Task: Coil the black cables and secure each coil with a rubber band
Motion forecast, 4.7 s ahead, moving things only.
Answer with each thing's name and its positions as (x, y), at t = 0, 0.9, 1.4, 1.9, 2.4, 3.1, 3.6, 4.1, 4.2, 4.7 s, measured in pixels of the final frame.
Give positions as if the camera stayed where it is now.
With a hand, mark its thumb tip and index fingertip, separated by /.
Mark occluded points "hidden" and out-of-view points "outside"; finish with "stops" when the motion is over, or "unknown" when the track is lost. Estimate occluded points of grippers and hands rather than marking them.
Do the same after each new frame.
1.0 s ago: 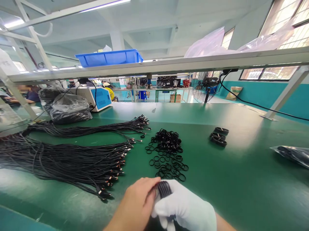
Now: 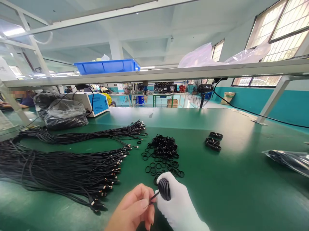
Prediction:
black cable: (164, 189) (159, 197) (162, 183) (164, 201) (167, 189) (150, 188) (154, 188) (154, 191) (152, 192) (152, 193)
black rubber band: (154, 196) (152, 205) (154, 187) (158, 216) (161, 188) hidden hidden hidden hidden hidden
left hand: (150, 197)/(147, 204) (152, 217)/(162, 190) (148, 186)/(151, 191) (151, 202)/(156, 219) (162, 189)/(157, 185) (155, 179)/(156, 172) (155, 190)/(151, 194) (145, 185)/(150, 185) (143, 189)/(153, 182) (144, 187)/(152, 185)
right hand: (163, 195)/(160, 188) (151, 206)/(157, 173) (157, 198)/(154, 187) (157, 220)/(153, 188) (169, 209)/(157, 183) (153, 187)/(145, 178) (148, 212)/(148, 189) (150, 205)/(147, 189) (150, 212)/(145, 191) (147, 218)/(143, 193)

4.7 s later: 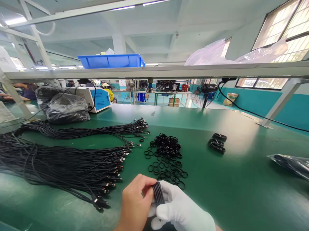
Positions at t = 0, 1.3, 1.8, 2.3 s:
black cable: (158, 194) hidden (215, 147) (215, 147)
left hand: (149, 187)/(157, 186) (153, 190)/(157, 188) (88, 173)/(86, 174) (117, 188)/(124, 192)

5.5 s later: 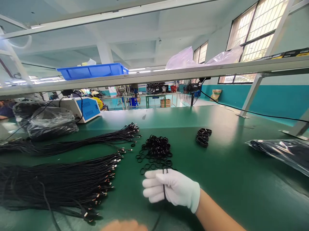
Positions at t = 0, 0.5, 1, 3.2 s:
black cable: (165, 191) (161, 199) (154, 208) (146, 220)
right hand: (159, 177)/(158, 180) (165, 194)/(149, 187) (152, 209)/(138, 210) (142, 227)/(129, 230)

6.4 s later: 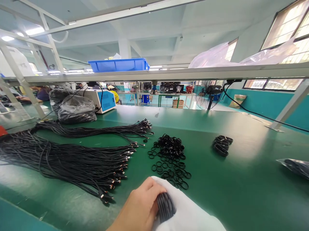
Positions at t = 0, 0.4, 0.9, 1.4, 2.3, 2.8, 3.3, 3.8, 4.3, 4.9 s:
black cable: (165, 207) (166, 202) (166, 202) (163, 203) (164, 203) (167, 188) (165, 187) (175, 175) (167, 183) (165, 189)
black rubber band: (145, 141) (145, 141) (145, 141) (145, 141) (145, 141) (145, 141) (155, 145) (168, 182) (161, 191) (163, 192)
left hand: (156, 201)/(167, 202) (164, 197)/(162, 189) (156, 196)/(161, 195) (149, 195)/(158, 197) (158, 198)/(166, 189) (144, 141)/(142, 142) (153, 144)/(151, 145) (165, 179)/(162, 184) (151, 191)/(154, 193) (157, 203)/(165, 178)
right hand: outside/(143, 199) (159, 223)/(152, 219) (161, 226)/(154, 223) outside/(156, 220) (159, 226)/(159, 227) (163, 203)/(157, 190) (160, 205)/(158, 188) (167, 179)/(167, 170) (166, 191)/(164, 183) (159, 207)/(160, 173)

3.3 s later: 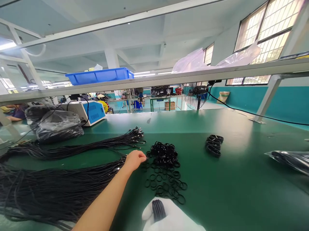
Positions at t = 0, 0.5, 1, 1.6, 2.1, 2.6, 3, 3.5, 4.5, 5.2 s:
black cable: (159, 211) (170, 199) (161, 213) (158, 219) (158, 215) outside outside outside (148, 216) (145, 225)
black rubber band: (146, 158) (158, 211) (151, 225) (152, 227) (148, 223) outside (153, 229) hidden hidden hidden
left hand: (146, 156)/(144, 157) (158, 202)/(155, 208) (143, 220)/(147, 222) outside/(158, 201) (146, 215)/(148, 222) unknown
right hand: outside/(151, 214) (160, 200)/(160, 188) (160, 217)/(156, 208) outside/(155, 190) outside/(147, 207) outside/(153, 217) outside/(156, 213) outside/(143, 216) (148, 221)/(146, 200) outside/(146, 214)

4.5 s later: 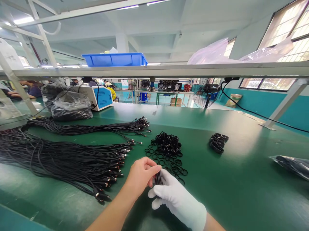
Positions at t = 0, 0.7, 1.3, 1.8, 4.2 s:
black cable: (158, 180) (156, 185) (154, 187) (162, 184) (216, 148)
left hand: (159, 165)/(156, 169) (158, 184)/(154, 187) (145, 181)/(153, 178) (147, 163)/(148, 162) (107, 162)/(115, 161)
right hand: (154, 187)/(151, 174) (153, 199)/(151, 184) (149, 211)/(146, 183) (168, 179)/(150, 179) unknown

